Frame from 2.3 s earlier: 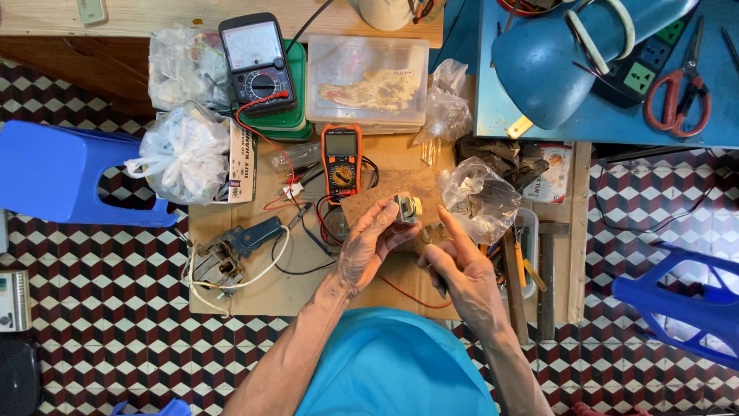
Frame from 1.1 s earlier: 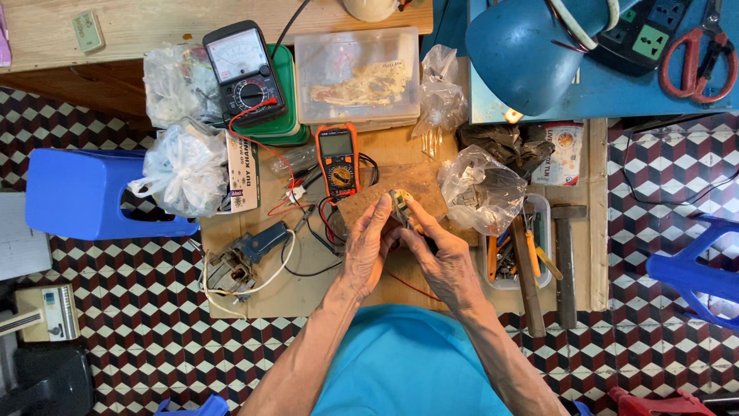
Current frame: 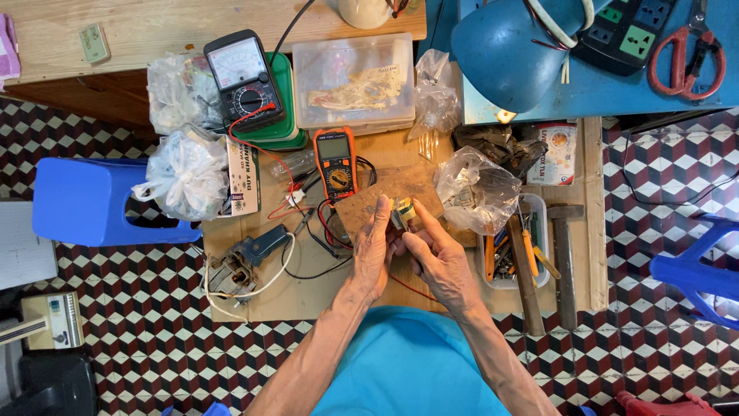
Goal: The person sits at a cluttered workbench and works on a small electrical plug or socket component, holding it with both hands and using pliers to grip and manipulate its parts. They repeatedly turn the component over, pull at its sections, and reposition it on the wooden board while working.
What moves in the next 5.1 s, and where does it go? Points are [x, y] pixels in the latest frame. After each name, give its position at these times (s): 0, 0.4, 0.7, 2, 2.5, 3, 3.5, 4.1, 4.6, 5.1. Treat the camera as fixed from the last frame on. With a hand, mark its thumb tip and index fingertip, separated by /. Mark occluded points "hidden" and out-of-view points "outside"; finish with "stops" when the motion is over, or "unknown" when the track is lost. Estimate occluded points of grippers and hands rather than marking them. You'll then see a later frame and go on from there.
small transformer with yellow winding: [402, 214] [399, 220] [396, 216] [407, 216] [387, 210] [396, 214] [396, 215] [405, 215] stops
green-handled hand tool: [424, 242] [425, 248] [427, 247] [435, 264] [479, 290] [486, 268] [449, 272] [429, 285] [432, 281] [433, 280]
left hand: [377, 202]/[400, 214] [375, 209]/[397, 220] [373, 203]/[395, 213] [391, 206]/[402, 199] [365, 203]/[383, 197] [373, 203]/[398, 195] [371, 203]/[399, 193] [385, 207]/[398, 205] stops
right hand: [409, 238]/[415, 203] [404, 246]/[412, 209] [404, 242]/[410, 207] [429, 242]/[422, 223] [468, 250]/[459, 229] [483, 223]/[481, 204] [444, 247]/[440, 220] [422, 247]/[411, 220] [423, 242]/[411, 218] [425, 239]/[412, 217]

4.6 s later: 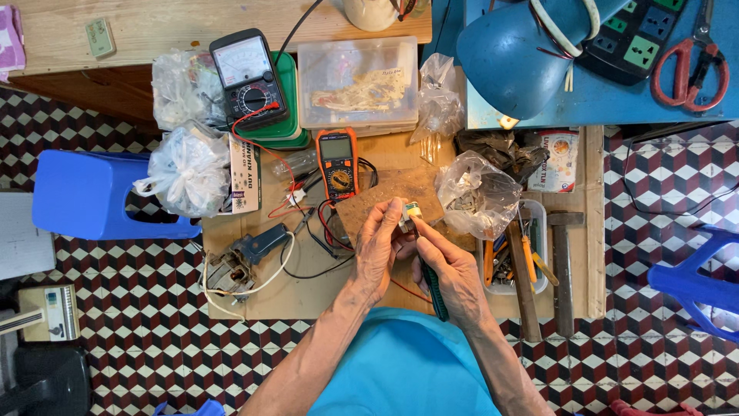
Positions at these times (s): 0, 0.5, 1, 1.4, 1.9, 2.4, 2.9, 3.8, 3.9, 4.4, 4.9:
green-handled hand tool: [433, 282] [434, 281] [435, 283] [436, 282] [422, 261] [417, 253] [412, 241] hidden hidden hidden [415, 248]
right hand: [426, 244]/[414, 220] [427, 240]/[414, 218] [431, 241]/[421, 218] [429, 247]/[422, 224] [417, 253]/[434, 211] [415, 252]/[426, 214] [411, 253]/[423, 216] [410, 254]/[425, 217] [411, 256]/[425, 219] [409, 254]/[427, 215] [408, 258]/[430, 214]

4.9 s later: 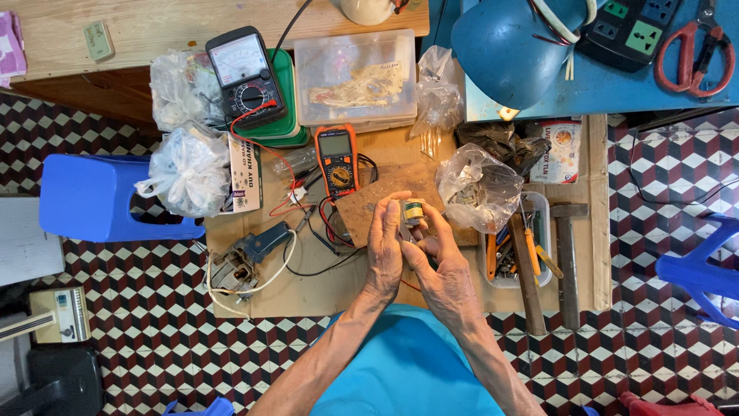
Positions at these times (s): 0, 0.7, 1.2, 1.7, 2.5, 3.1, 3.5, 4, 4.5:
small transformer with yellow winding: [412, 211] [413, 212] [406, 196] [397, 193] [395, 193] [395, 193] [397, 195] stops
green-handled hand tool: [415, 239] [417, 240] [434, 261] [432, 262] [425, 260] stops
left hand: [390, 206]/[407, 198] [394, 205]/[406, 198] [409, 213]/[401, 188] [400, 207]/[392, 181] [397, 208]/[389, 180] [395, 208]/[388, 180] [398, 210]/[390, 183] stops
right hand: [407, 249]/[429, 205] [412, 246]/[425, 207] [425, 215]/[418, 191] [426, 217]/[418, 202] [414, 218]/[407, 200] stops

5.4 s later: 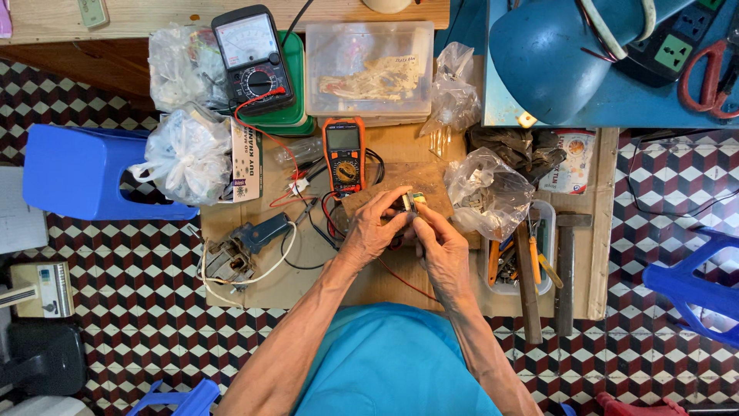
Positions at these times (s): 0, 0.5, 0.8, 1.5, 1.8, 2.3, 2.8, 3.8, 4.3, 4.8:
small transformer with yellow winding: [413, 201] [411, 202] [410, 201] [406, 208] [416, 216] stops
green-handled hand tool: [421, 246] [422, 243] [470, 269] [451, 278] [434, 273] [427, 267] [438, 257] [429, 266] [433, 260] [443, 259]
left hand: [408, 216]/[409, 188] [410, 217]/[406, 191] [410, 215]/[403, 190] [395, 217]/[402, 193] [400, 223]/[412, 200] [396, 223]/[411, 203] [393, 218]/[415, 214] [401, 223]/[414, 212] [392, 214]/[408, 209] [389, 212]/[405, 211]
right hand: [419, 222]/[414, 205] [418, 222]/[417, 205] [477, 224]/[470, 207] [442, 245]/[441, 217] [427, 255]/[438, 211] [421, 255]/[429, 213] [417, 251]/[426, 211] [421, 248]/[426, 209] [416, 254]/[427, 215] [420, 253]/[431, 218]

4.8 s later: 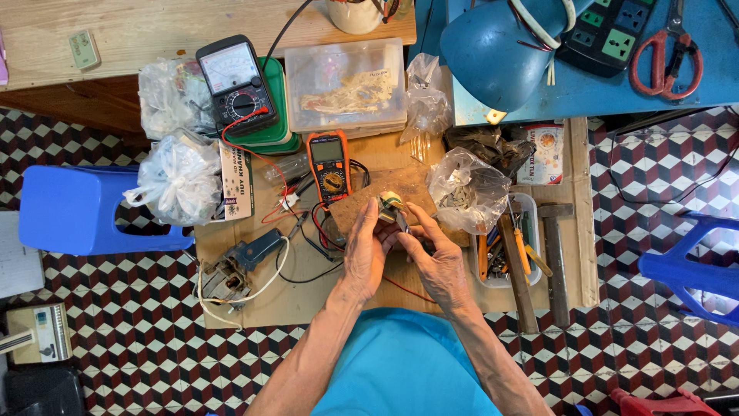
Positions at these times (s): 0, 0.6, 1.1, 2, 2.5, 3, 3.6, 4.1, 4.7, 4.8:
small transformer with yellow winding: [390, 207] [400, 213] [410, 210] [386, 201] [379, 202] [383, 202] [393, 205] stops
green-handled hand tool: [424, 245] [428, 264] [443, 269] hidden hidden [435, 281] [419, 272] stops
left hand: [369, 205]/[385, 204] [383, 206]/[400, 208] [394, 200]/[406, 203] [364, 198]/[386, 194] [357, 196]/[381, 189] [361, 196]/[381, 188] [372, 203]/[390, 191] stops
right hand: [402, 241]/[409, 207] [422, 245]/[414, 224] [441, 248]/[434, 226] outside/[679, 273] outside/[680, 286] [426, 243]/[423, 210] [409, 233]/[400, 211] stops

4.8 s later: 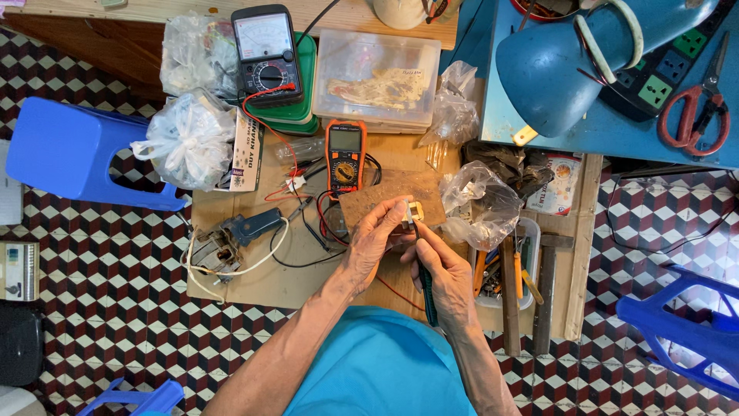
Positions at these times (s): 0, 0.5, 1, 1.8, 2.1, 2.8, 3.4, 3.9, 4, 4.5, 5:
small transformer with yellow winding: [412, 213] [417, 213] [415, 216] [429, 206] [431, 205] [428, 203] [425, 206] [423, 208] [421, 208] [416, 206] [411, 203]
green-handled hand tool: [427, 287] [427, 266] [427, 267] [439, 255] [442, 254] [447, 273] [446, 278] [443, 279] [441, 279] [433, 273] [425, 265]
left hand: [397, 206]/[410, 200] [393, 208]/[417, 198] [391, 209]/[416, 201] [410, 194]/[434, 188] [411, 195]/[433, 191] [424, 220]/[421, 189] [420, 224]/[419, 194] [418, 224]/[417, 195] [417, 224]/[417, 195] [410, 220]/[410, 195] [409, 213]/[410, 189]
right hand: [425, 245]/[417, 223] [406, 255]/[423, 227] [403, 255]/[431, 215] [418, 246]/[443, 206] [421, 244]/[446, 205] [446, 229]/[437, 205] [443, 233]/[430, 212] [440, 234]/[428, 213] [439, 234]/[428, 213] [431, 229]/[420, 211] [423, 223]/[415, 205]

